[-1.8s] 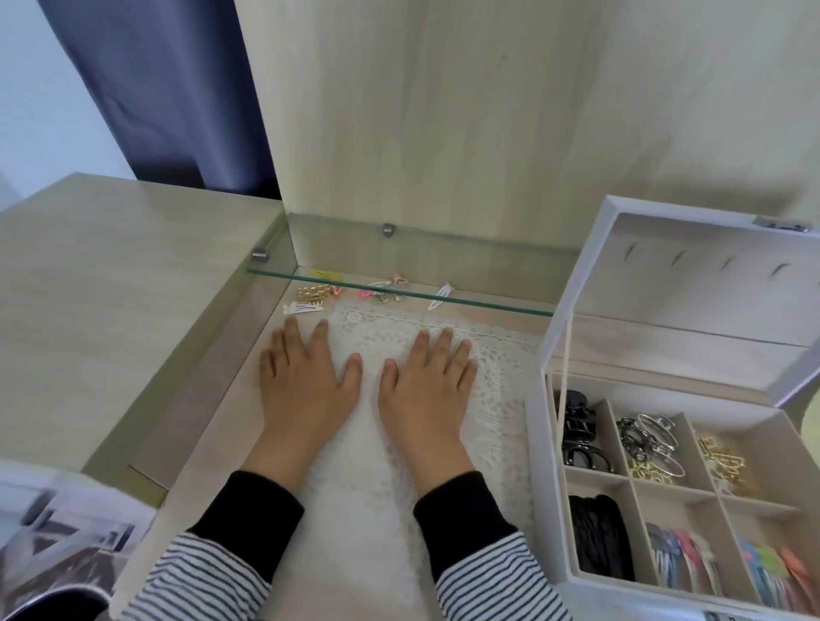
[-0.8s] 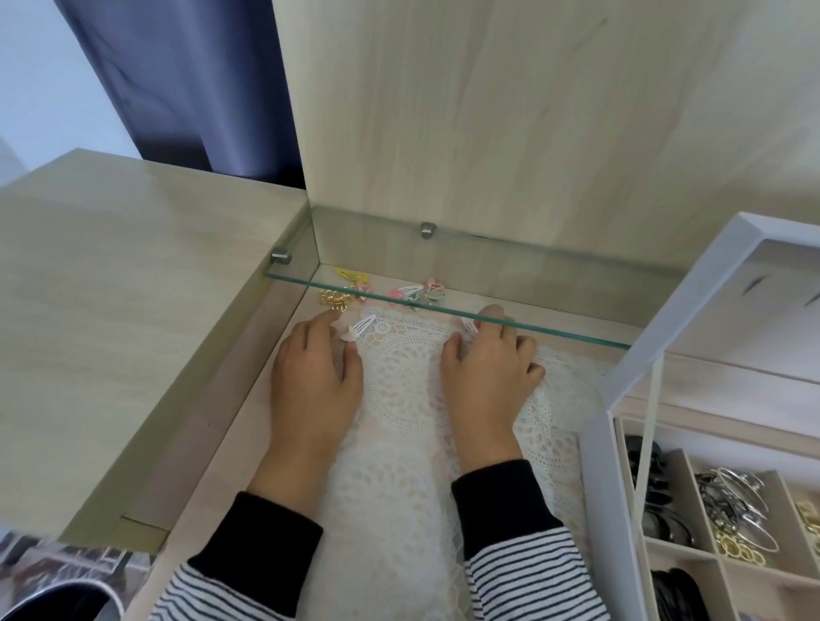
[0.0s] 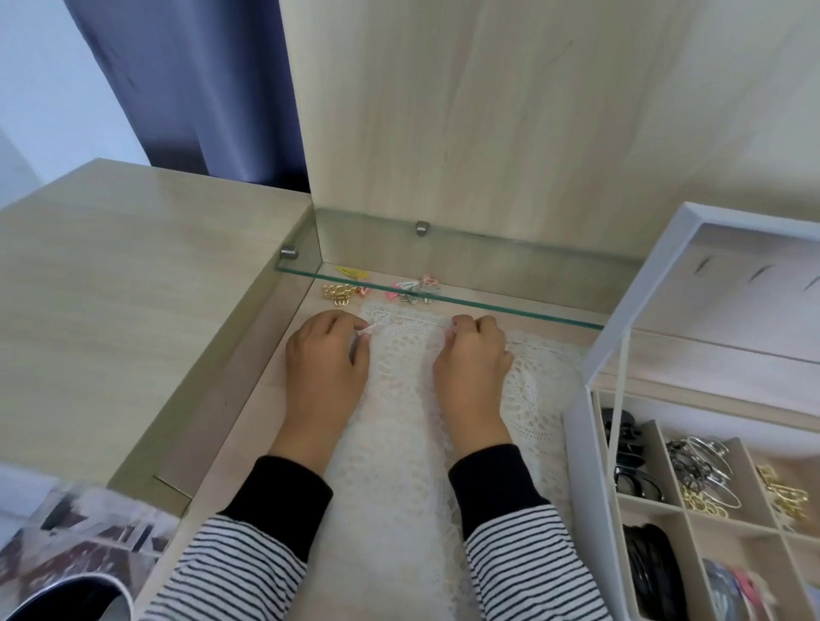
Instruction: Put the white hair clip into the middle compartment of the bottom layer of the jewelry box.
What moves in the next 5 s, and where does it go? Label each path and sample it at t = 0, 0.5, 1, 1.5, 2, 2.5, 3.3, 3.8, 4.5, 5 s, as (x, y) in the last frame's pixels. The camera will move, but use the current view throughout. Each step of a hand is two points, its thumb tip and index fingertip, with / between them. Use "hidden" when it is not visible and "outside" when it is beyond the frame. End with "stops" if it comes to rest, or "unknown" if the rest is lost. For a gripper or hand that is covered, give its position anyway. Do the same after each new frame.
white snap hair clip: (372, 325) (397, 324) (749, 343) outside (806, 581) (778, 609) (763, 604) stops
white snap hair clip: (451, 329) (456, 356) (791, 395) outside outside outside outside stops
left hand: (362, 339)/(359, 332) (391, 324)/(394, 311) (717, 333)/(756, 308) outside outside (796, 579)/(793, 578) (810, 567)/(809, 572) (706, 466)/(711, 451) (462, 421)/(442, 386) (387, 366)/(369, 329)
right hand: (463, 347)/(457, 331) (441, 345)/(451, 335) (725, 389)/(729, 390) (814, 480)/outside outside outside outside (787, 450)/(772, 442) (502, 429)/(502, 396) (427, 365)/(454, 321)

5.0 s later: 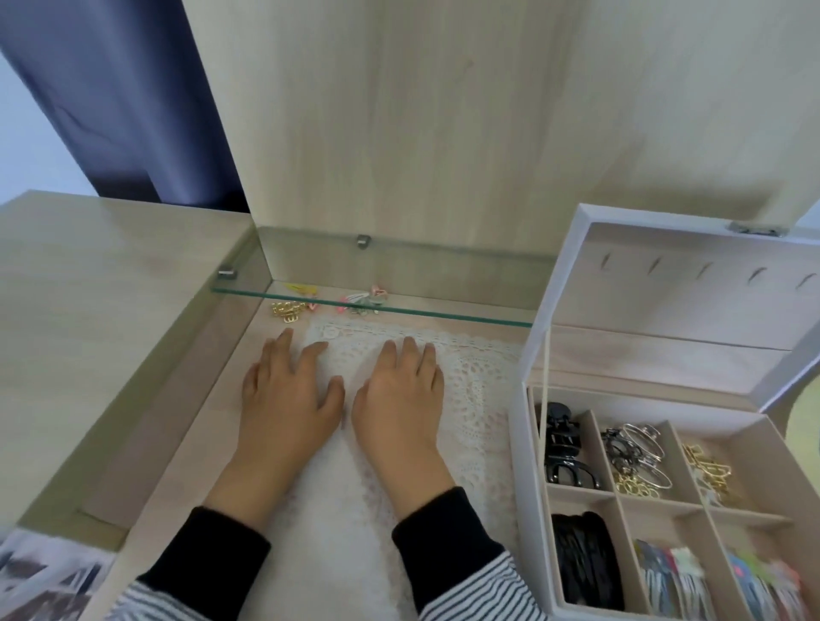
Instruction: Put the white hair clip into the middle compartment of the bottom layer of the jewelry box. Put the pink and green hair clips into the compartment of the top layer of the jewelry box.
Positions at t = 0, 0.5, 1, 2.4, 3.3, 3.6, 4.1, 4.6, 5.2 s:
small peach-pink hair clip: (311, 306) (311, 306) (319, 308) (325, 351) (662, 396) (724, 454) (704, 456) (695, 455) (695, 455)
small green claw clip: (375, 307) (375, 307) (374, 309) (389, 346) (726, 397) (738, 428) (729, 453) (731, 456) (734, 460)
left hand: (334, 378)/(317, 343) (326, 327)/(310, 299) (320, 321)/(318, 299) (343, 352)/(334, 353) (672, 403)/(676, 398) (735, 454)/(741, 452) (712, 431)/(714, 434) (693, 431)/(699, 430) (545, 417)/(548, 367)
right hand: (372, 374)/(398, 328) (374, 328)/(381, 283) (379, 331)/(380, 293) (387, 350)/(385, 336) (719, 399)/(723, 391) (751, 425)/(732, 409) (752, 441)/(710, 418) (756, 433)/(726, 414) (586, 414)/(587, 373)

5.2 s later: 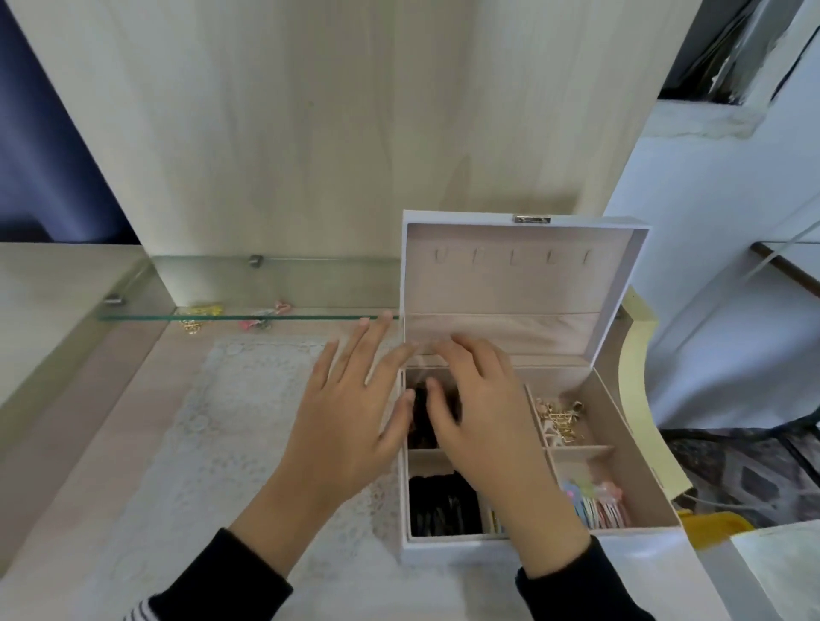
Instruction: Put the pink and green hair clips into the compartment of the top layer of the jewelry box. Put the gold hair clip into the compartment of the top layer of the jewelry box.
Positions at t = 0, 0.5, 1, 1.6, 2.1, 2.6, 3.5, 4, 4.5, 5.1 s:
gold chain hair clip: (192, 321) (192, 321) (192, 321) (186, 315) (200, 323) (201, 332) (200, 328) (203, 321) (233, 367) (363, 345)
small green claw clip: (261, 323) (261, 323) (261, 323) (261, 323) (267, 329) (269, 334) (269, 331) (264, 334) (279, 375) (427, 340)
left hand: (403, 390)/(408, 348) (272, 402)/(269, 362) (223, 394)/(212, 357) (222, 344)/(194, 328) (210, 343)/(197, 328) (201, 340)/(192, 332) (197, 332)/(202, 315) (208, 327)/(212, 317) (236, 375)/(230, 360) (370, 344)/(366, 330)
right hand: (437, 382)/(437, 349) (283, 396)/(298, 349) (261, 403)/(283, 367) (250, 344)/(264, 306) (262, 341)/(265, 322) (265, 341)/(264, 322) (266, 335)/(262, 316) (257, 337)/(256, 315) (286, 377)/(275, 358) (425, 347)/(413, 334)

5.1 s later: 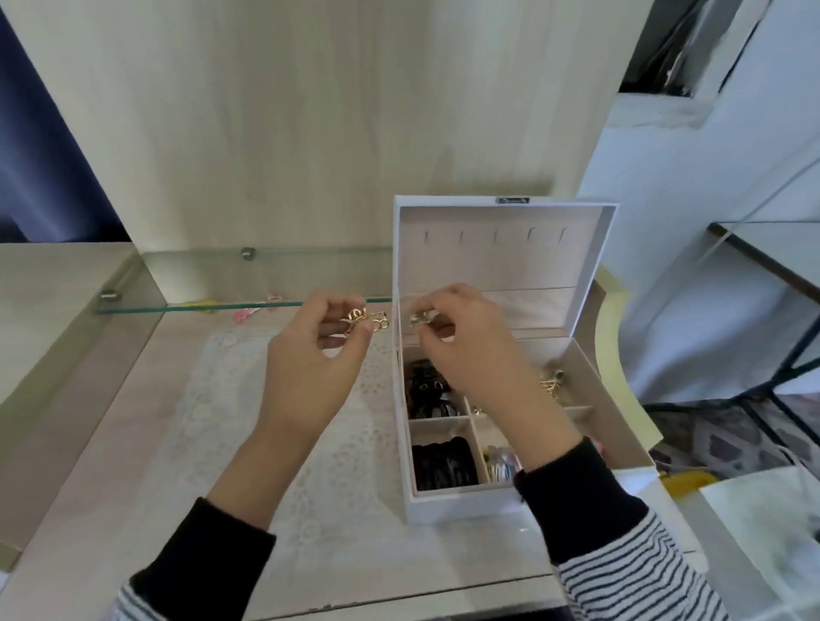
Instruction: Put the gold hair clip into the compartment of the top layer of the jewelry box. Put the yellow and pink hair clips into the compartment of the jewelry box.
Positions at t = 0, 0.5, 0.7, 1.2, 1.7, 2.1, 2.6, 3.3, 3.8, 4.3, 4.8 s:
gold chain hair clip: (364, 321) (477, 360) (493, 368) (498, 379) stops
small green claw clip: (422, 316) (549, 353) (550, 359) (548, 369) stops
left hand: (371, 320)/(367, 306) (477, 351)/(483, 352) (485, 352)/(489, 353) (498, 366)/(500, 366) (498, 365)/(513, 357) (499, 374)/(516, 359) (483, 376)/(492, 359) (356, 370)/(351, 331) (257, 389)/(244, 364) (238, 349)/(215, 322) (212, 313)/(208, 302)
right hand: (420, 322)/(408, 311) (559, 364)/(535, 350) (566, 365)/(541, 352) (556, 361)/(532, 358) (559, 373)/(544, 368) (561, 362)/(535, 359) (531, 353)/(524, 336) (388, 351)/(413, 307) (278, 391)/(283, 369) (287, 348)/(296, 316) (277, 329)/(266, 294)

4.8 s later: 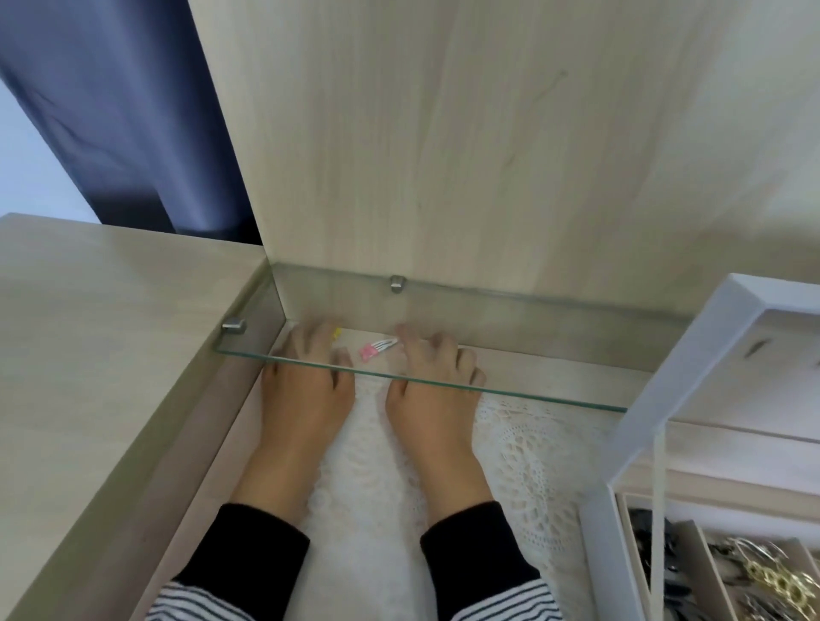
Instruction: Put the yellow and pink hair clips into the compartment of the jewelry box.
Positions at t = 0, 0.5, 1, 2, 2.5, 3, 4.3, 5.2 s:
yellow flower snap clip: (333, 334) (327, 352) (330, 344) (363, 358) (381, 431) (417, 460) outside outside
small pink claw clip: (411, 350) (412, 360) (416, 360) (415, 370) hidden hidden outside outside
left hand: (339, 352)/(332, 331) (338, 359)/(330, 340) (336, 343)/(335, 341) (358, 368)/(367, 374) (385, 441)/(387, 425) (420, 474)/(435, 469) outside outside
right hand: (409, 382)/(402, 333) (413, 370)/(410, 349) (425, 374)/(416, 354) (433, 398)/(410, 369) (436, 474)/(424, 440) (464, 500)/(447, 475) outside outside

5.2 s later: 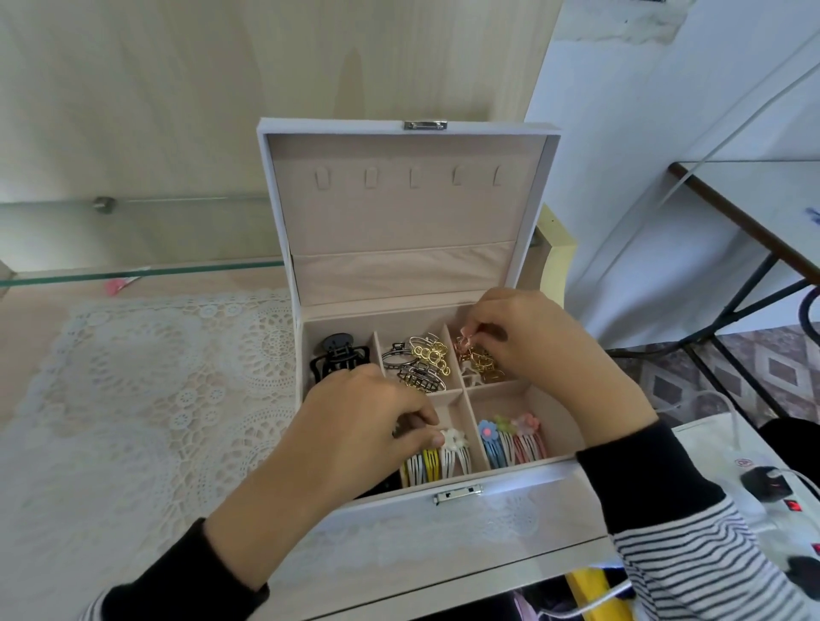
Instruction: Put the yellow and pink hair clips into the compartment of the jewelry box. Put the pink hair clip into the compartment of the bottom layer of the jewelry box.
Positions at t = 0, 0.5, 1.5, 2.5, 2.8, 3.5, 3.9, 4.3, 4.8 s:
left hand: (457, 432)/(444, 414) (420, 376)/(428, 371) (408, 358)/(411, 351) (346, 382)/(354, 334) (349, 377)/(359, 317) (138, 379)/(151, 350) (84, 393)/(72, 349) (86, 360)/(60, 316) (64, 340)/(58, 299)
right hand: (483, 330)/(473, 336) (478, 345)/(453, 334) (445, 335)/(431, 335) (417, 367)/(398, 350) (411, 362)/(396, 350) (198, 345)/(185, 316) (140, 384)/(158, 331) (115, 348)/(142, 303) (109, 308)/(111, 264)

